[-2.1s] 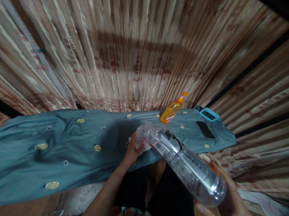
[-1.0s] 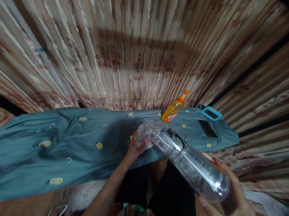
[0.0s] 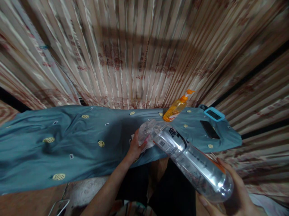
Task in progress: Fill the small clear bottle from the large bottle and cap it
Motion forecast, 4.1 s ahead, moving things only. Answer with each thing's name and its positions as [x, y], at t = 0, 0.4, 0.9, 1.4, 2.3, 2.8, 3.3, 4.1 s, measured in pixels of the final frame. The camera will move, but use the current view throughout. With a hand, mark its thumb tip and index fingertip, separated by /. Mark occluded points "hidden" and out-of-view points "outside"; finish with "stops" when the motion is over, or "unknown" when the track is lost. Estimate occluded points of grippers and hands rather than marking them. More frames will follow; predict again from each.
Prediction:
right hand: [200, 189]/[220, 163] [201, 187]/[222, 162] [201, 189]/[221, 163] [202, 188]/[222, 162] [201, 187]/[222, 161] [201, 188]/[223, 162] [202, 185]/[219, 158] [203, 183]/[220, 157]

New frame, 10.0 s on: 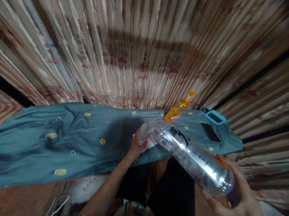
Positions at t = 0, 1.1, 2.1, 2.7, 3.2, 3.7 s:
right hand: [202, 181]/[220, 156] [202, 181]/[219, 157] [203, 183]/[221, 157] [203, 183]/[221, 157] [204, 184]/[221, 159] [204, 184]/[216, 161]

